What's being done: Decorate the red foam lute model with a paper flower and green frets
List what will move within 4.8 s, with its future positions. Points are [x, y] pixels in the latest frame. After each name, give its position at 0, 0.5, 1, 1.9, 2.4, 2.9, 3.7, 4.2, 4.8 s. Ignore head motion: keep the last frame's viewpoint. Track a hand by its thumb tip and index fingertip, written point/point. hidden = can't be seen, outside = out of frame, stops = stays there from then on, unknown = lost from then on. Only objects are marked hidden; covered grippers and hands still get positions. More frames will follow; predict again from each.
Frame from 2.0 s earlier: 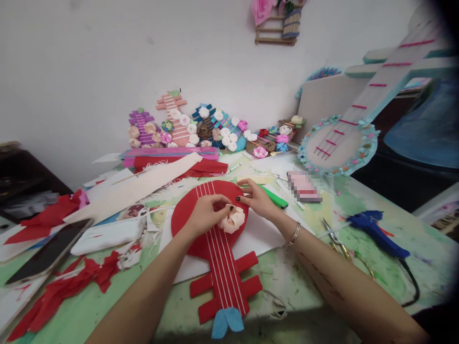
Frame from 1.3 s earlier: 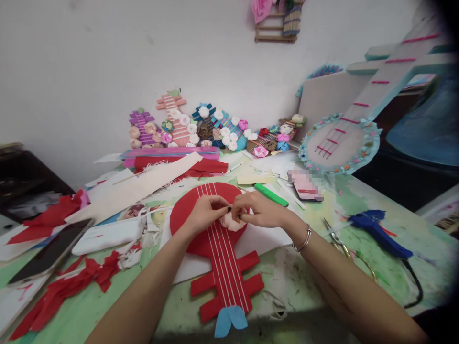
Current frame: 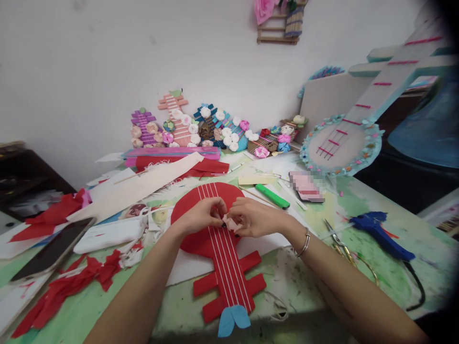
red foam lute model: [217, 239] [217, 239] [217, 239] [217, 239] [217, 239] [217, 239] [223, 225] stops
pale pink paper flower: [233, 223] [234, 223] [234, 223] [236, 220] [239, 220] [235, 221] [235, 203] [239, 207] [240, 207]
left hand: [222, 223]/[225, 215] [222, 223]/[225, 216] [222, 224]/[224, 217] [221, 208]/[226, 207] [232, 213]/[236, 223] [227, 213]/[233, 221] [233, 202]/[238, 202] [238, 208]/[241, 210] [239, 208]/[242, 209]
right hand: [237, 231]/[237, 228] [242, 221]/[239, 232] [241, 223]/[239, 229] [247, 204]/[245, 207] [273, 250]/[267, 247] [258, 296]/[258, 263] [268, 253]/[263, 244] [291, 260]/[280, 250] [372, 238]/[382, 229]

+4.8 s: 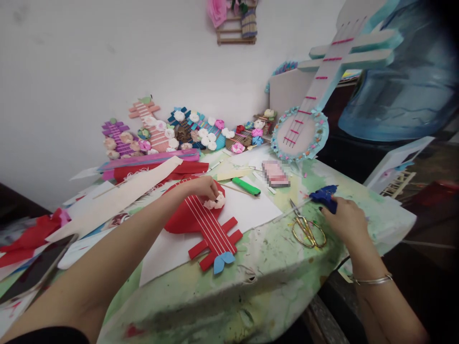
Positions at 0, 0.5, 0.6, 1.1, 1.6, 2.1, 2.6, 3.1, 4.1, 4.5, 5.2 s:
red foam lute model: [202, 216] [202, 216] [202, 216] [200, 217] [198, 218] [185, 216] [182, 219] [181, 220] [184, 222] [185, 226] [199, 229]
pale pink paper flower: [214, 200] [214, 201] [215, 200] [215, 201] [212, 203] [183, 197] [177, 206] [177, 210] [181, 206] [188, 214] [214, 220]
blue hot glue gun: [326, 198] [330, 196] [340, 194] [293, 191] [236, 184] [227, 181] [228, 191] [227, 196] [237, 200] [249, 214] [273, 228]
left hand: [214, 200]/[218, 202] [214, 201]/[217, 203] [214, 201]/[217, 203] [213, 200]/[216, 204] [209, 203]/[212, 208] [178, 202]/[185, 202] [175, 210]/[180, 213] [172, 211]/[180, 218] [174, 211]/[184, 213] [192, 233]/[192, 211] [211, 264]/[200, 235]
right hand: [324, 206]/[332, 199] [331, 202]/[335, 199] [338, 202]/[345, 196] [281, 205]/[279, 201] [229, 194]/[228, 189] [224, 195]/[220, 194] [227, 208]/[219, 213] [227, 216]/[224, 222] [235, 219]/[228, 216] [245, 229]/[245, 231] [262, 238]/[262, 240]

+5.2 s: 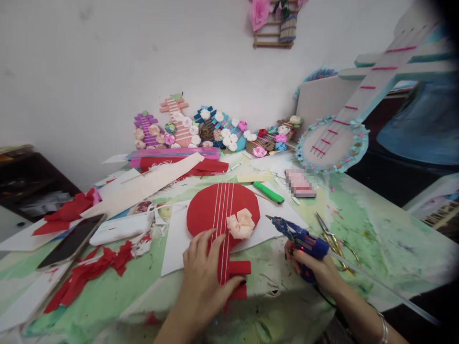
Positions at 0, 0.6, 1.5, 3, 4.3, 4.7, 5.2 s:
red foam lute model: [222, 229] [221, 233] [221, 233] [258, 152] [250, 200] [238, 190] [238, 189]
pale pink paper flower: [240, 224] [241, 224] [240, 226] [246, 200] [235, 221] [225, 215] [225, 214]
blue hot glue gun: [304, 243] [340, 216] [367, 219] stops
left hand: [234, 269]/[226, 236] [243, 217]/[248, 214] [231, 205]/[235, 207] [185, 237]/[173, 216] [209, 213]/[215, 209] [208, 209]/[210, 205] [208, 208]/[209, 205]
right hand: [291, 251]/[288, 253] [333, 227]/[342, 226] [324, 216]/[319, 209] [263, 192]/[270, 189] [240, 211]/[238, 206] [243, 229]/[234, 209] [245, 230]/[236, 214]

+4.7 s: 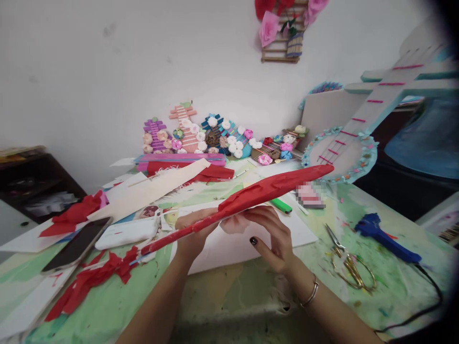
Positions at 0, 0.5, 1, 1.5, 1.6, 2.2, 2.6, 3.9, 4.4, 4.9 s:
blue hot glue gun: [381, 235] [381, 235] [381, 235] [381, 235] [375, 231] [380, 229] [399, 259] [282, 233] [283, 234] [284, 236]
right hand: [255, 240]/[247, 218] [258, 241]/[249, 224] [260, 236]/[247, 228] [340, 230]/[340, 217] [365, 243]/[374, 238] [379, 241]/[398, 245] [359, 271]/[345, 267] [275, 245]/[288, 262] [276, 245]/[280, 257] [278, 248]/[279, 257]

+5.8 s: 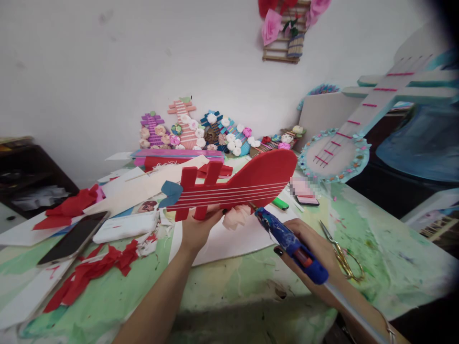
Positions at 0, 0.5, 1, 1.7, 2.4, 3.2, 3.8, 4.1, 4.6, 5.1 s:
blue hot glue gun: [292, 246] [368, 213] [357, 231] [367, 236] stops
left hand: [225, 210]/[224, 203] [222, 207]/[220, 199] [226, 210]/[224, 201] [228, 213]/[229, 204] [230, 214]/[231, 206] [230, 213]/[231, 206] [231, 214]/[231, 206] [231, 214]/[232, 207] [230, 210]/[230, 204] [227, 209]/[228, 204]
right hand: [284, 249]/[281, 240] [353, 224]/[369, 223] [342, 235]/[343, 229] [257, 247]/[246, 235] [245, 243]/[240, 229] [249, 243]/[243, 229] [247, 242]/[241, 227] [246, 242]/[242, 228] [243, 232]/[237, 218] [261, 223]/[254, 213]

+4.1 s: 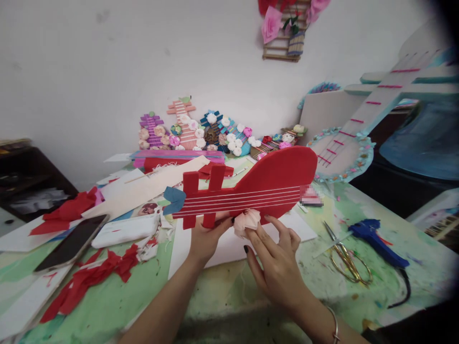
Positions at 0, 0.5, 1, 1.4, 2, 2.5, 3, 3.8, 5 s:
red foam lute model: [254, 192] [248, 188] [248, 186] [250, 186] [249, 186] [250, 186] [245, 183] [242, 199] [247, 191]
pale pink paper flower: [247, 223] [242, 215] [239, 212] [239, 212] [238, 214] [239, 213] [241, 214] [250, 220] [239, 212]
left hand: [235, 218]/[235, 210] [233, 213]/[233, 206] [229, 212]/[231, 207] [231, 211]/[232, 206] [232, 212]/[232, 206] [231, 212]/[231, 205] [229, 212]/[228, 204] [229, 228]/[228, 223] [226, 209]/[227, 205]
right hand: [250, 246]/[246, 232] [246, 236]/[240, 221] [266, 227]/[258, 217] [256, 219]/[250, 212] [242, 224]/[239, 217] [242, 223]/[238, 218] [248, 224]/[241, 223] [258, 233]/[250, 233] [277, 212]/[275, 196]

